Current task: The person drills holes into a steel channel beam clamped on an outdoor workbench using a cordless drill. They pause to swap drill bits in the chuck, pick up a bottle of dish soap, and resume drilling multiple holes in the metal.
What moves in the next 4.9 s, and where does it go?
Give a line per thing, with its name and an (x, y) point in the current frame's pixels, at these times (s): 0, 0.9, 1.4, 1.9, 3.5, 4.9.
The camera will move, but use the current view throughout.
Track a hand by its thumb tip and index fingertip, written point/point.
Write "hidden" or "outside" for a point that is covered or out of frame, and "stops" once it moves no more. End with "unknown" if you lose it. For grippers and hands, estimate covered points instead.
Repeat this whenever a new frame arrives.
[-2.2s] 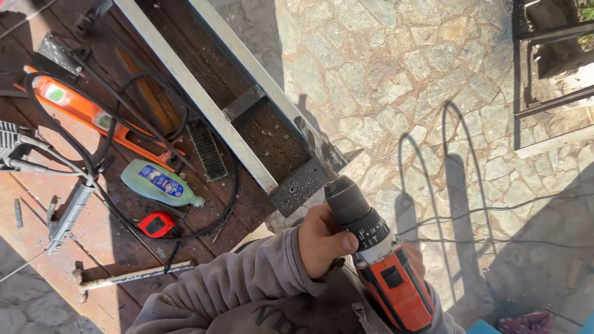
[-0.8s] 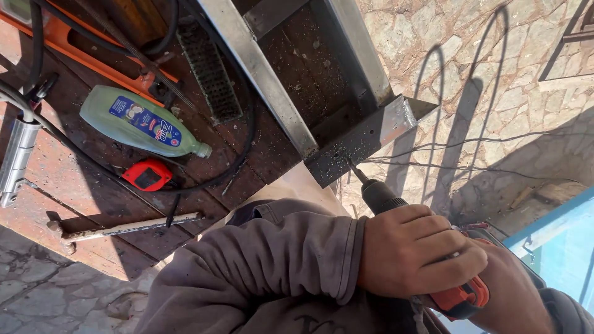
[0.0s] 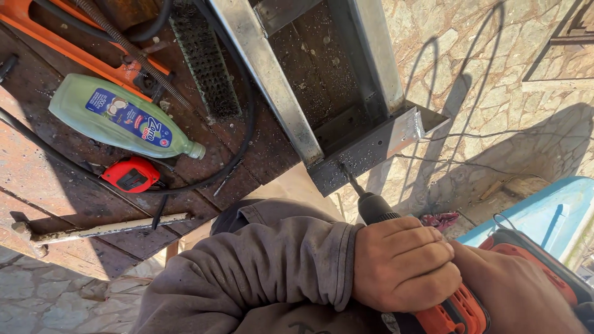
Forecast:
left hand: (443, 277)/(450, 269) (438, 272)/(444, 257) (438, 270)/(440, 259) (437, 274)/(438, 262) stops
right hand: (445, 296)/(437, 250) (452, 300)/(451, 277) (455, 305)/(453, 278) (457, 300)/(458, 277) (493, 305)/(498, 282) (461, 319)/(452, 285)

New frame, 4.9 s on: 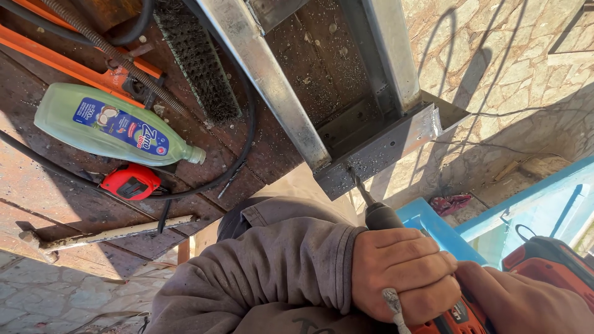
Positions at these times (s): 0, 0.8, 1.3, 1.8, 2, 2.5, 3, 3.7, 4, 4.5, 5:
right hand: (469, 316)/(461, 280) (471, 317)/(464, 285) (471, 317)/(462, 280) (476, 317)/(466, 279) (472, 314)/(462, 272) (468, 316)/(458, 280) (470, 314)/(461, 279) (464, 315)/(458, 279) (469, 313)/(476, 285) unknown

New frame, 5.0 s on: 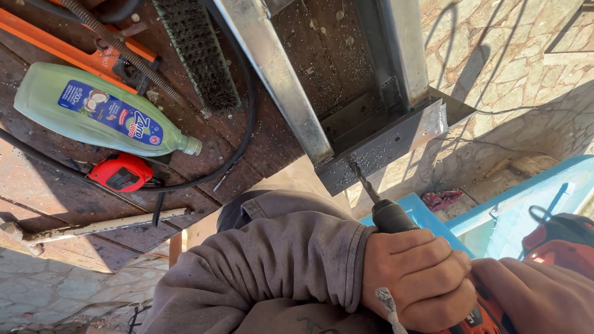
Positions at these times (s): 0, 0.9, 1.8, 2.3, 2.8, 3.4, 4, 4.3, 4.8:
orange and black cordless drill: (453, 301) (446, 298) (442, 288) (442, 291) (486, 317) (465, 311) outside outside outside
left hand: (460, 285)/(466, 278) (460, 284)/(466, 278) (463, 286)/(470, 275) (462, 283)/(473, 273) (498, 305)/(508, 299) outside/(522, 324) outside outside outside
right hand: (507, 302)/(501, 266) (472, 309)/(466, 244) (463, 304)/(460, 261) (461, 300)/(458, 263) unknown

